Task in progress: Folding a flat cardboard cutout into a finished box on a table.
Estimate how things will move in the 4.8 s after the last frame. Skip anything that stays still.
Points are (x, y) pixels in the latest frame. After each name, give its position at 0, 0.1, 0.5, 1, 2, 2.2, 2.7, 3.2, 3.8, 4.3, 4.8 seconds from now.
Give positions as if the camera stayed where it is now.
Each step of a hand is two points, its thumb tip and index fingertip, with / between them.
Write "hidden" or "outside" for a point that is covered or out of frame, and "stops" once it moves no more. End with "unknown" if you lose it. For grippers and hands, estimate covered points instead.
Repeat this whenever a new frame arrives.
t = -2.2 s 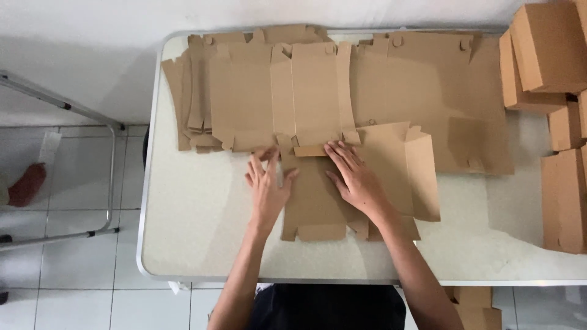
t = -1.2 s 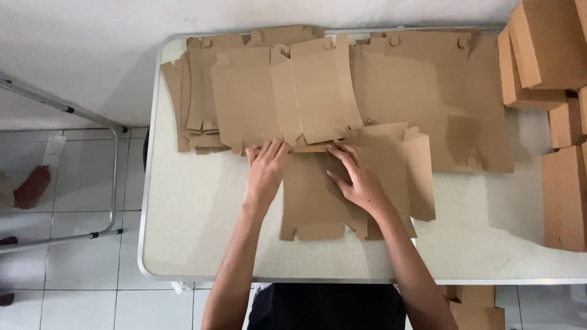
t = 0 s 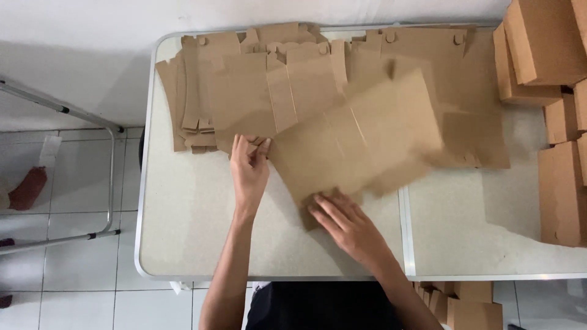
brown cardboard box cutout: (353, 147) (349, 137) (334, 128) (335, 117) (294, 179) (294, 179) (297, 194) (308, 213) (305, 223) (319, 207) (348, 215)
left hand: (264, 142)/(265, 141) (263, 144)/(261, 145) (322, 202)/(320, 193) (350, 213)/(346, 179) (358, 198)/(355, 175) (352, 201)/(354, 175) (353, 209)/(353, 181) (352, 198)/(346, 160) (336, 188)/(339, 187) (308, 146)/(309, 129) (319, 156)/(324, 140)
right hand: (330, 224)/(314, 213) (337, 216)/(322, 204) (367, 199)/(358, 193) (374, 184)/(397, 155) (376, 170)/(371, 166) (364, 184)/(367, 173) (378, 191)/(381, 167) (359, 212)/(382, 182) (362, 207)/(387, 169) (387, 178)/(389, 168) (369, 146)/(357, 134)

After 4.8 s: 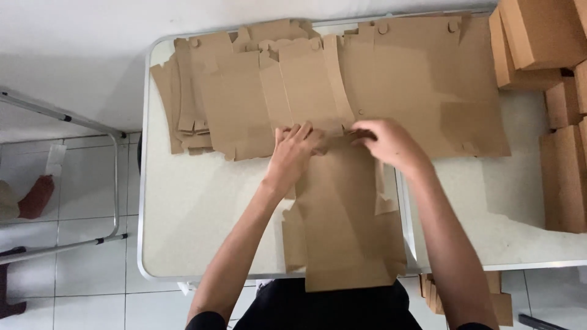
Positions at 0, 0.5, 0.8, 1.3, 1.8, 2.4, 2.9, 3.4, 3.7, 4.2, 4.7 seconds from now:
brown cardboard box cutout: (344, 211) (338, 214) (340, 220) (339, 221) (334, 218) (336, 221) (335, 222) (329, 221) stops
left hand: (314, 153)/(318, 137) (318, 150)/(326, 148) (318, 160)/(322, 161) (292, 169)/(313, 152) (290, 160)/(296, 152) (292, 164)/(292, 152) (289, 162)/(277, 155) (289, 161)/(286, 148) (300, 160)/(297, 145) (286, 163)/(288, 152) (287, 163)/(286, 149)
right hand: (361, 140)/(349, 129) (366, 157)/(354, 143) (358, 166)/(350, 156) (365, 167)/(356, 158) (373, 153)/(376, 138) (374, 161)/(394, 137) (378, 161)/(387, 155) (374, 169)/(378, 159) (377, 167)/(384, 149) (375, 167)/(382, 145) (378, 161)/(403, 142)

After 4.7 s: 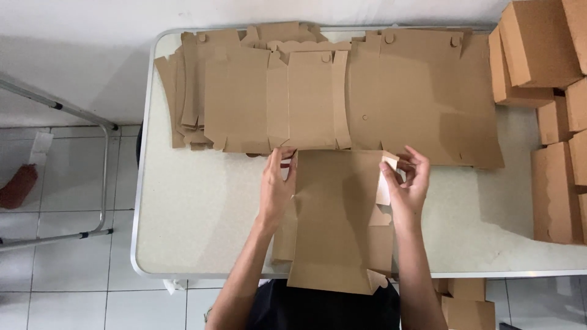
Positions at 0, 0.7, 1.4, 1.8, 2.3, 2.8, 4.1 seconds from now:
brown cardboard box cutout: (334, 220) (332, 222) (338, 222) (335, 221) (350, 184) (335, 183) (332, 184)
left hand: (293, 163)/(293, 148) (291, 163)/(293, 147) (298, 162)/(300, 150) (297, 164)/(298, 160) (315, 168)/(278, 132) (296, 173)/(297, 155) (297, 197)/(306, 183)
right hand: (383, 166)/(409, 148) (386, 171)/(388, 164) (382, 176)/(394, 149) (384, 165)/(386, 150) (417, 136)/(428, 130) (373, 161)/(386, 132) (372, 204)/(375, 181)

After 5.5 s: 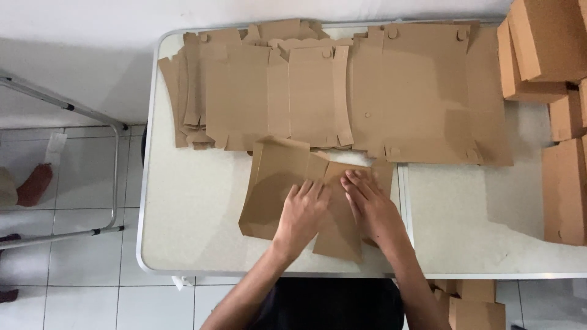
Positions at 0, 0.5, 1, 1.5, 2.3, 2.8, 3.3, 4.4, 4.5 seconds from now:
brown cardboard box cutout: (314, 200) (309, 214) (307, 211) (301, 209) (299, 206) (297, 206) (297, 202) (308, 209) (312, 208)
left hand: (325, 203)/(327, 190) (321, 178)/(331, 169) (311, 181)/(330, 163) (343, 196)/(341, 161) (350, 203)/(354, 174) (346, 190)/(344, 162) (342, 233)/(336, 202) (337, 277)/(333, 216) (325, 257)/(337, 228)
right hand: (350, 196)/(341, 180) (358, 189)/(365, 160) (357, 185)/(362, 165) (355, 187)/(368, 182) (363, 180)/(371, 167) (355, 223)/(366, 187) (368, 237)/(361, 223) (380, 227)/(377, 220) (390, 229)/(387, 226)

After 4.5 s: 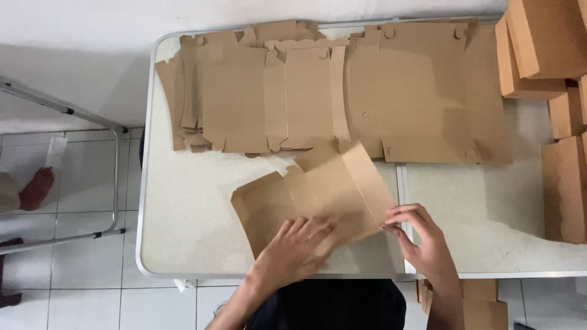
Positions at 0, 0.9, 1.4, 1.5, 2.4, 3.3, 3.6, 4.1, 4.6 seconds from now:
brown cardboard box cutout: (312, 209) (333, 162) (332, 160) (336, 160) (342, 174) (320, 148) (323, 150) (337, 161) (342, 220)
left hand: (325, 258)/(337, 229) (331, 195)/(331, 174) (324, 153)/(313, 118) (323, 145)/(317, 109) (320, 160)/(318, 139) (281, 173)/(271, 162) (321, 185)/(321, 181) (335, 195)/(334, 168) (320, 184)/(327, 164)
right hand: (390, 229)/(388, 226) (397, 216)/(376, 201) (387, 209)/(377, 201) (393, 207)/(384, 199) (380, 198)/(399, 180) (385, 192)/(402, 170) (401, 184)/(403, 172) (423, 173)/(429, 158) (408, 168)/(411, 164)

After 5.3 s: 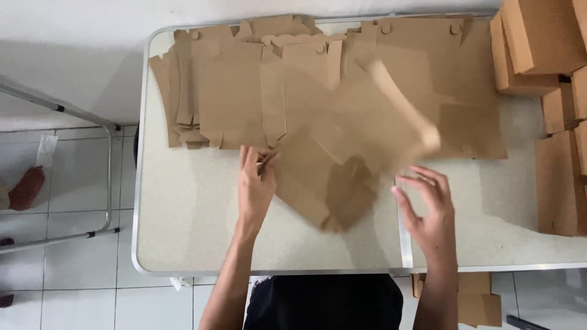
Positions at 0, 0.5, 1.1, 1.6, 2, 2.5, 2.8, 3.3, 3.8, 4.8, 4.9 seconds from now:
brown cardboard box cutout: (349, 151) (321, 123) (315, 160) (302, 191) (309, 214) (317, 217) (316, 218) (319, 217) (312, 215) stops
left hand: (274, 157)/(273, 156) (298, 177)/(297, 168) (332, 200)/(326, 208) (350, 172)/(351, 154) (347, 173)/(355, 162) (355, 170)/(351, 163) (356, 169)/(348, 165) (353, 165)/(351, 163) stops
right hand: (395, 189)/(400, 177) (364, 187)/(390, 163) (392, 170)/(397, 161) (367, 176)/(369, 172) (358, 174)/(358, 168) (354, 172)/(357, 164) (353, 173)/(357, 165) (359, 173)/(363, 168) (349, 173)/(357, 165) (348, 168)/(351, 166) (349, 168)/(351, 164)

